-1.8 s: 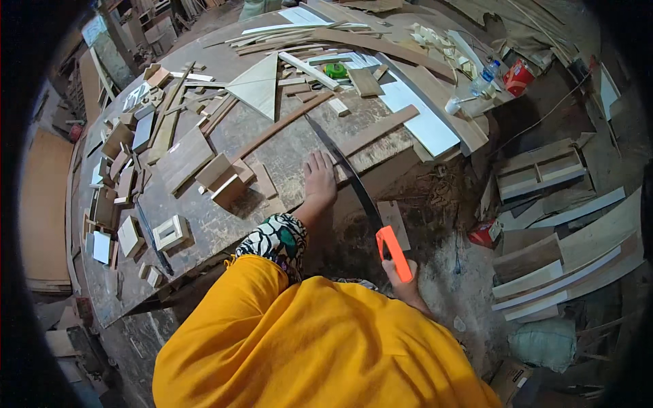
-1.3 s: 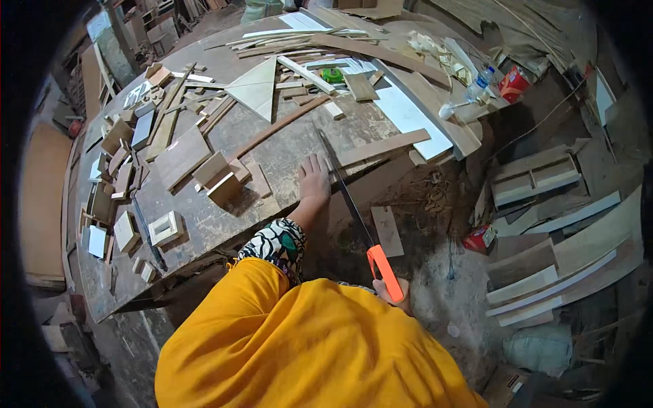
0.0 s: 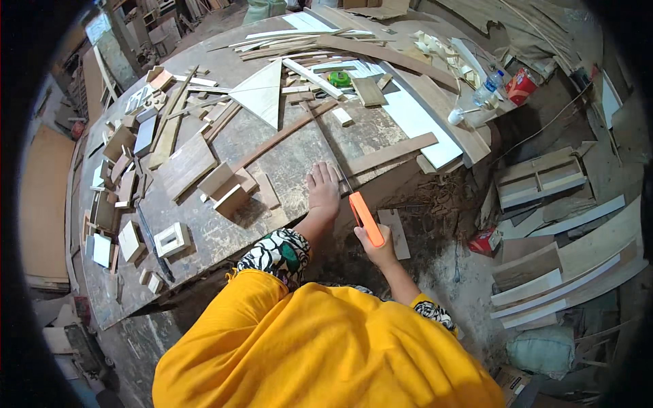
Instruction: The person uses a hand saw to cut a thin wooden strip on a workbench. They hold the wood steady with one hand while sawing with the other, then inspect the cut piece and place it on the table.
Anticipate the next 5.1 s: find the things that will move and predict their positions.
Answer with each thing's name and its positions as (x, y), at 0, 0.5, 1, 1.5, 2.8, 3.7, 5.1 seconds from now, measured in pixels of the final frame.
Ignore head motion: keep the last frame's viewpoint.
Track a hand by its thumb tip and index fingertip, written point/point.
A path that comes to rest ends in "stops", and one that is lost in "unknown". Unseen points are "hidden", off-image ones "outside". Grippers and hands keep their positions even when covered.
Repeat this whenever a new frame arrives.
hand saw with orange handle: (346, 181) (353, 187) (354, 183) (358, 201) (355, 185) (374, 223) (370, 213)
right hand: (357, 231)/(365, 241) (369, 239)/(377, 248) (370, 234)/(377, 242) (376, 251)/(386, 259) (369, 231)/(376, 241) (395, 284)/(401, 291) (391, 264)/(399, 271)

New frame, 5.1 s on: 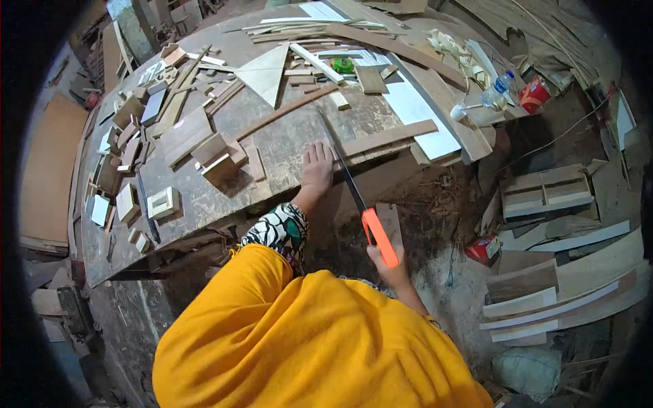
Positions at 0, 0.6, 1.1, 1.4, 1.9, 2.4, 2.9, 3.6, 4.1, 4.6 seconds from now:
hand saw with orange handle: (357, 197) (363, 201) (355, 207) (356, 198) (355, 193) (353, 191) (368, 180) (441, 246) (448, 217) (430, 156)
thin flat wooden strip: (377, 140) (378, 136) (374, 145) (378, 143) (378, 144) (377, 143) (373, 137) (378, 136) (383, 128) (330, 79)
left hand: (327, 163)/(324, 146) (327, 160)/(325, 145) (327, 184)/(313, 146) (323, 166)/(323, 148) (323, 167)/(323, 149) (323, 166)/(323, 149) (330, 164)/(322, 146) (340, 161)/(326, 140) (344, 140)/(336, 133) (298, 117)/(289, 113)
right hand: (371, 251)/(380, 261) (375, 257)/(380, 265) (366, 262)/(373, 274) (370, 259)/(377, 269) (370, 252)/(377, 261) (363, 249)/(371, 256) (387, 237)/(391, 246) (435, 305)/(438, 312) (446, 284)/(449, 294) (429, 212)/(434, 222)

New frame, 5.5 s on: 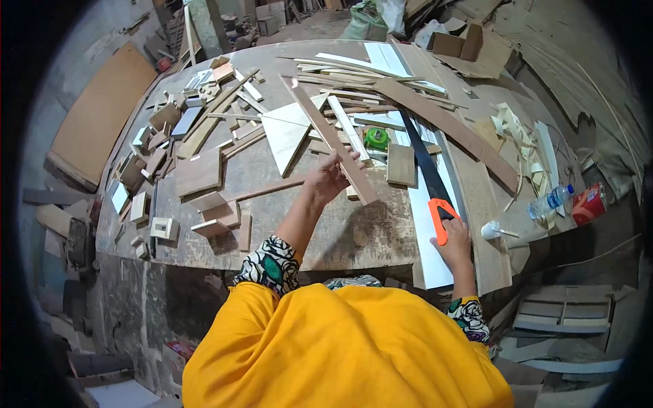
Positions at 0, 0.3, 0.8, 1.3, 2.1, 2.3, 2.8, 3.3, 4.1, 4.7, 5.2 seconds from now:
hand saw with orange handle: (432, 178) (432, 179) (424, 168) stops
thin flat wooden strip: (332, 138) (324, 143) (323, 174) (311, 188) (372, 188) (383, 174) (333, 173) (340, 168) (304, 144) (168, 158) (185, 195)
pale square wooden stick: (348, 126) (348, 126) (348, 126) (348, 126) (348, 126) (348, 126) (348, 126) (348, 126) (348, 126) (344, 111) (347, 115)
left hand: (334, 149)/(351, 150) (343, 162)/(349, 158) (338, 195)/(343, 193) (327, 221)/(332, 221) (333, 241)/(338, 233) (342, 237)/(349, 224) (380, 194)/(369, 183) (379, 183)/(370, 173) (362, 135)/(344, 134) (187, 133)/(175, 154) (202, 163)/(202, 168)
right hand: (435, 243)/(443, 228) (412, 234)/(420, 201) (369, 220)/(366, 210) (357, 250)/(356, 238) (408, 264)/(408, 253) (424, 251)/(421, 244) (414, 211)/(408, 203) (415, 203)/(406, 193) (393, 152)/(390, 159) (371, 137)/(366, 133) (361, 160)/(364, 153)

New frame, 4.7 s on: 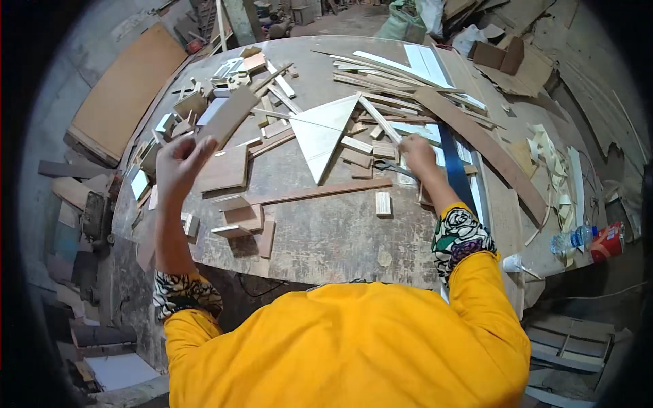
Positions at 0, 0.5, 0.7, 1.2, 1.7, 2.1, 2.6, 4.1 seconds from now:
thin flat wooden strip: (189, 163) (206, 200) (214, 201) (250, 204) (285, 225) (287, 230) (290, 227) (262, 229)
black-handled scissors: (392, 167) (388, 168) (389, 174) (366, 224) (379, 241) (379, 233) (383, 241) (318, 266)
left hand: (210, 138)/(196, 158) (226, 169)/(225, 173) (233, 171)/(237, 174) (260, 187)/(262, 198) (299, 219)/(299, 218) (303, 221)/(304, 220) (300, 213)/(304, 217) (297, 219)/(290, 216)
right hand: (406, 150)/(402, 145) (393, 172)/(396, 165) (396, 175)/(398, 166) (377, 222)/(379, 214) (381, 239)/(409, 229) (371, 243)/(400, 228) (386, 250)/(398, 234) (320, 278)/(329, 258)

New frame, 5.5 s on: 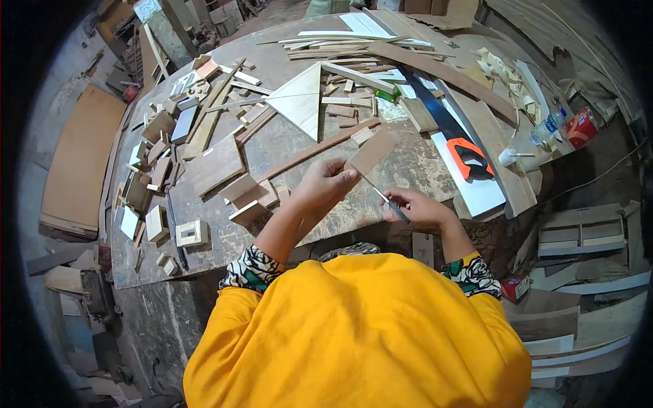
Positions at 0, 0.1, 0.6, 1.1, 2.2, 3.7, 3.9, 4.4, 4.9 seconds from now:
hand saw with orange handle: (447, 125) (447, 125) (447, 125) (447, 125) (450, 127) (494, 261) (468, 258) (433, 244) (422, 245)
thin flat wooden strip: (332, 189) (330, 198) (296, 207) (310, 240) (303, 258) (368, 183) (363, 179) stops
black-handled scissors: (386, 199) (384, 204) (393, 162) (374, 100) stops
left hand: (356, 174)/(355, 177) (354, 181)/(354, 186) (317, 183)/(317, 192) (342, 212)/(338, 220) (341, 246)/(335, 254) (420, 185)/(415, 176) (406, 178)/(401, 162) (400, 184)/(398, 170) (409, 185)/(408, 171)
right hand: (385, 218)/(381, 205) (387, 220)/(380, 212) (390, 165)/(386, 158) (344, 148)/(340, 139) (466, 170)/(466, 154) (497, 307)/(496, 312) (471, 311)/(471, 314) (430, 302)/(434, 307) (415, 307)/(421, 311)

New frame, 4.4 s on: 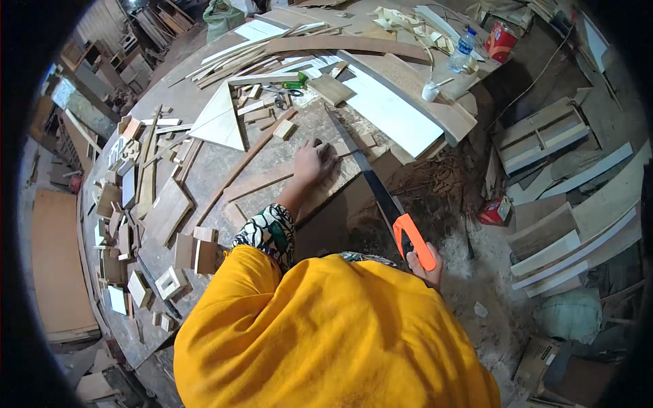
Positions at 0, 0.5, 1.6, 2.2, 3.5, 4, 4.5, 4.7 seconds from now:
hand saw with orange handle: (383, 197) (371, 202) (374, 206) (375, 210) (379, 206) (377, 204) stops
right hand: (408, 252)/(415, 255) (395, 263)/(404, 265) (397, 265)/(409, 271) (389, 268)/(397, 262) (392, 270)/(405, 270) (393, 269)/(404, 262) (388, 264)/(399, 261) (394, 263)/(404, 265)

